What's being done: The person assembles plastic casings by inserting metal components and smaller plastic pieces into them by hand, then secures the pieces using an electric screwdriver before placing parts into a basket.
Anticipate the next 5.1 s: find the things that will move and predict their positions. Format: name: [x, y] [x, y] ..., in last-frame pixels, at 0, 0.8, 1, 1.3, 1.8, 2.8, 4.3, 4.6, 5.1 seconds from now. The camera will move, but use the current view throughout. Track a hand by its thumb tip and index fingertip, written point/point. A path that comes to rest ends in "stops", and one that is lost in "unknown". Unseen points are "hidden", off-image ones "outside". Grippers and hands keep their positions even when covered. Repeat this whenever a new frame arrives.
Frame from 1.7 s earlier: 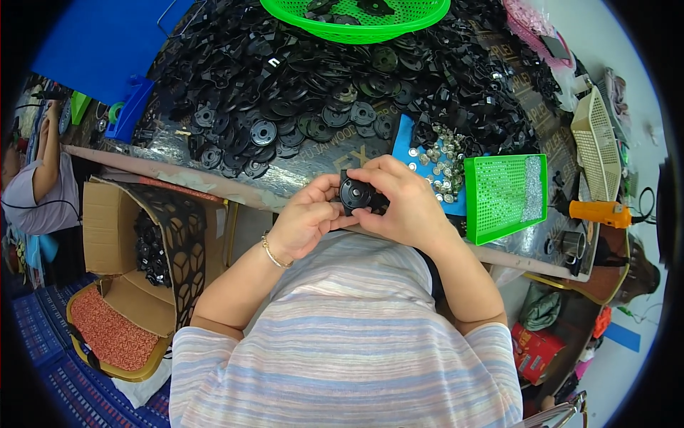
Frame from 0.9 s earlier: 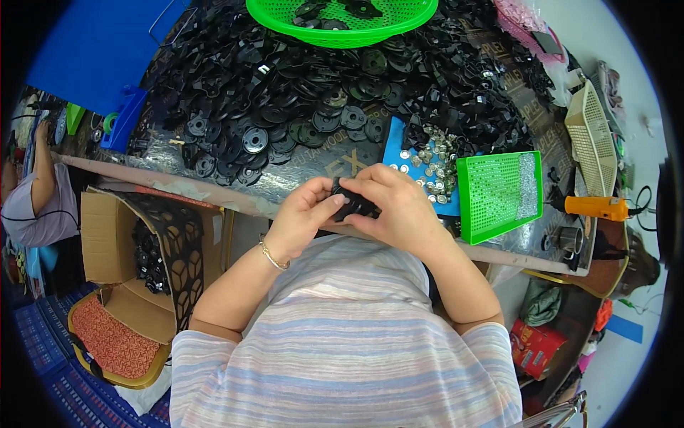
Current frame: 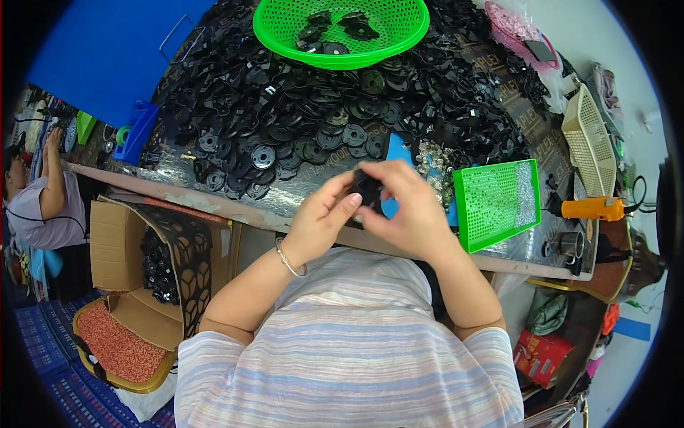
black plastic casing: [363, 190] [360, 210] [362, 212] [364, 212] [367, 218] [371, 221] [360, 217] [362, 219] [365, 216]
black plastic disc: [369, 189] hidden hidden hidden hidden hidden [396, 197] [387, 202] [389, 212]
small round metal insert: hidden hidden hidden hidden [406, 190] [374, 220] [360, 215] [363, 216] [367, 214]
left hand: [356, 198]/[359, 173] [344, 207]/[361, 197] [346, 209]/[363, 200] [348, 210]/[365, 202] [352, 213]/[368, 211] [361, 214]/[373, 215] [343, 213]/[357, 202] [346, 213]/[359, 206] [349, 213]/[364, 203]
right hand: [372, 204]/[375, 163] [410, 183]/[407, 180] [412, 180]/[410, 180] [411, 178]/[413, 178] [413, 184]/[414, 180] [386, 219]/[385, 209] [396, 216]/[405, 191] [392, 219]/[401, 187] [398, 227]/[396, 191]

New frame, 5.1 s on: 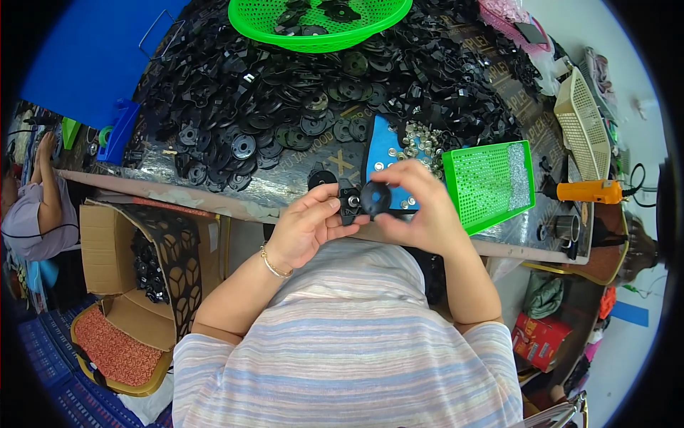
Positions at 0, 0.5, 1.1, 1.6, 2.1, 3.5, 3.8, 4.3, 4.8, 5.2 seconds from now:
black plastic casing: [351, 203] [358, 206] [267, 189] [296, 190] [315, 188] stops
black plastic casing with disc: [322, 181] [322, 181] [322, 181] [330, 180] [347, 165] stops
black plastic casing: hidden hidden hidden hidden hidden [369, 215] [370, 212] [365, 207] [363, 210] [355, 204]
black plastic disc: [375, 198] [361, 206] [270, 190] [299, 190] [316, 190] stops
left hand: [334, 200]/[349, 189] [342, 202]/[355, 194] [266, 186]/[267, 175] [299, 190]/[290, 178] [287, 160]/[274, 143] [359, 206]/[367, 195] [358, 205]/[367, 193] [357, 203]/[365, 190] [354, 201]/[360, 189] [342, 199]/[349, 186]
right hand: [386, 213]/[382, 176] [373, 223]/[365, 190] [351, 210]/[351, 160] [335, 194]/[325, 163] [358, 189]/[352, 137] [400, 167]/[400, 166] [400, 164]/[401, 162] [381, 207]/[378, 198] [376, 204]/[373, 194] [375, 102]/[372, 90]

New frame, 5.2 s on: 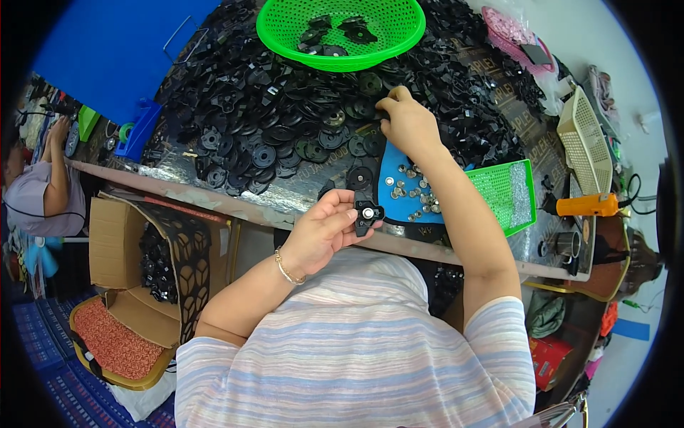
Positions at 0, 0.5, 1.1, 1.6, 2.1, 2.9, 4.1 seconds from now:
black plastic casing: [367, 214] [365, 212] [372, 223] [374, 223] [378, 222] [380, 226] [381, 213]
black plastic disc: [382, 114] [397, 151] [415, 199] [411, 196] [381, 221] [380, 224] [382, 213]
left hand: [354, 209]/[361, 198] [352, 206]/[359, 196] [360, 216]/[367, 206] [361, 217]/[369, 206] [361, 220]/[372, 204] [373, 235]/[370, 219] [251, 72]/[235, 61]
right hand: [387, 121]/[385, 109] [417, 180]/[422, 177] [420, 211]/[414, 179] [419, 211]/[413, 181] [387, 242]/[385, 207] [384, 238]/[381, 216] [428, 186]/[430, 164]

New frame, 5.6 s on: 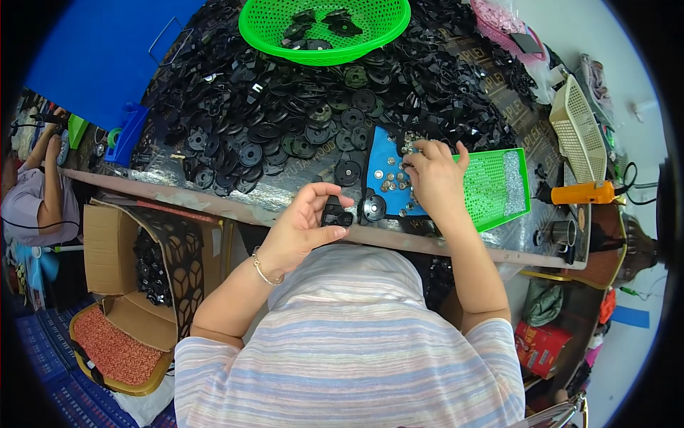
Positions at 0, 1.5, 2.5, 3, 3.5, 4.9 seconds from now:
black plastic casing: [337, 214] [357, 212] [336, 208] [347, 208] [338, 209] [352, 214]
black plastic disc: hidden hidden [372, 137] [376, 142] [380, 147] [354, 214]
small round metal insert: hidden [360, 212] [336, 209] [349, 208] [339, 209] hidden
left hand: [344, 235]/[341, 190] [354, 224]/[357, 187] [331, 221]/[333, 186] [343, 220]/[345, 186] [333, 220]/[335, 185] [338, 226]/[347, 192]
right hand: [411, 172]/[411, 167] [374, 212]/[372, 206] [382, 145]/[377, 133] [374, 150]/[379, 130] [396, 155]/[373, 128] [363, 234]/[352, 198]

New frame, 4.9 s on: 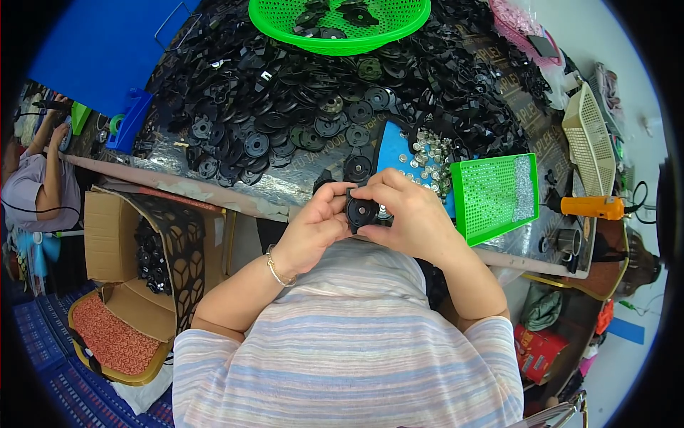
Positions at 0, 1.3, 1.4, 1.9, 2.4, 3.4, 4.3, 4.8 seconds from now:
black plastic casing: [360, 211] [306, 177] stops
black plastic casing: hidden hidden hidden [249, 64] [256, 79] [372, 198] [360, 201] [341, 204]
black plastic disc: [362, 211] [305, 176] stops
small round metal insert: hidden hidden hidden hidden hidden [395, 192] [359, 203] [341, 205]
left hand: [346, 223]/[357, 188] [234, 132]/[227, 125] [238, 135]/[233, 122] [254, 71]/[243, 56] [252, 97]/[250, 63] [375, 222]/[378, 178] [364, 206]/[363, 184] [347, 210]/[343, 187]
right hand: [371, 232]/[362, 195] [382, 220]/[381, 182] [380, 221]/[379, 183] [379, 220]/[378, 187] [430, 181]/[429, 173] [407, 197]/[409, 182] [401, 139]/[398, 125] [383, 114]/[389, 112]

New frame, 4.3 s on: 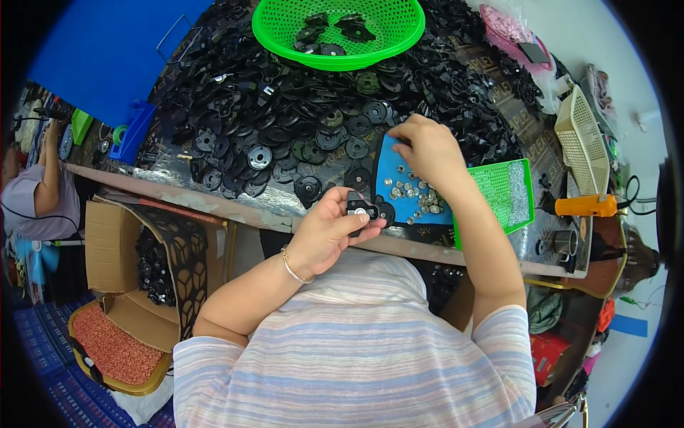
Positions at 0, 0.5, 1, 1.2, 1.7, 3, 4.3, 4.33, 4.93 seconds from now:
black plastic casing: [361, 211] [343, 214] [356, 214] [358, 215] [365, 217] [416, 234] [427, 236] stops
black plastic disc: hidden [369, 133] [401, 181] [404, 181] [368, 217] [416, 235] [428, 236] stops
small round metal insert: [360, 213] [343, 215] [356, 213] [358, 214] hidden hidden hidden hidden hidden
orange electric screwdriver: [585, 205] [585, 205] [585, 205] [585, 205] [585, 205] [587, 210] [560, 244] stops
left hand: [365, 216]/[363, 194] [349, 220]/[344, 198] [353, 232]/[356, 195] [353, 236]/[360, 195] [358, 239]/[368, 196] [419, 231]/[416, 223] [434, 240]/[431, 229] stops
right hand: [398, 150]/[395, 137] [380, 127]/[386, 125] [412, 191]/[410, 165] [411, 196]/[407, 167] [380, 235]/[371, 200] [573, 198]/[590, 198] [545, 237]/[549, 222] [545, 238]/[549, 223] unknown

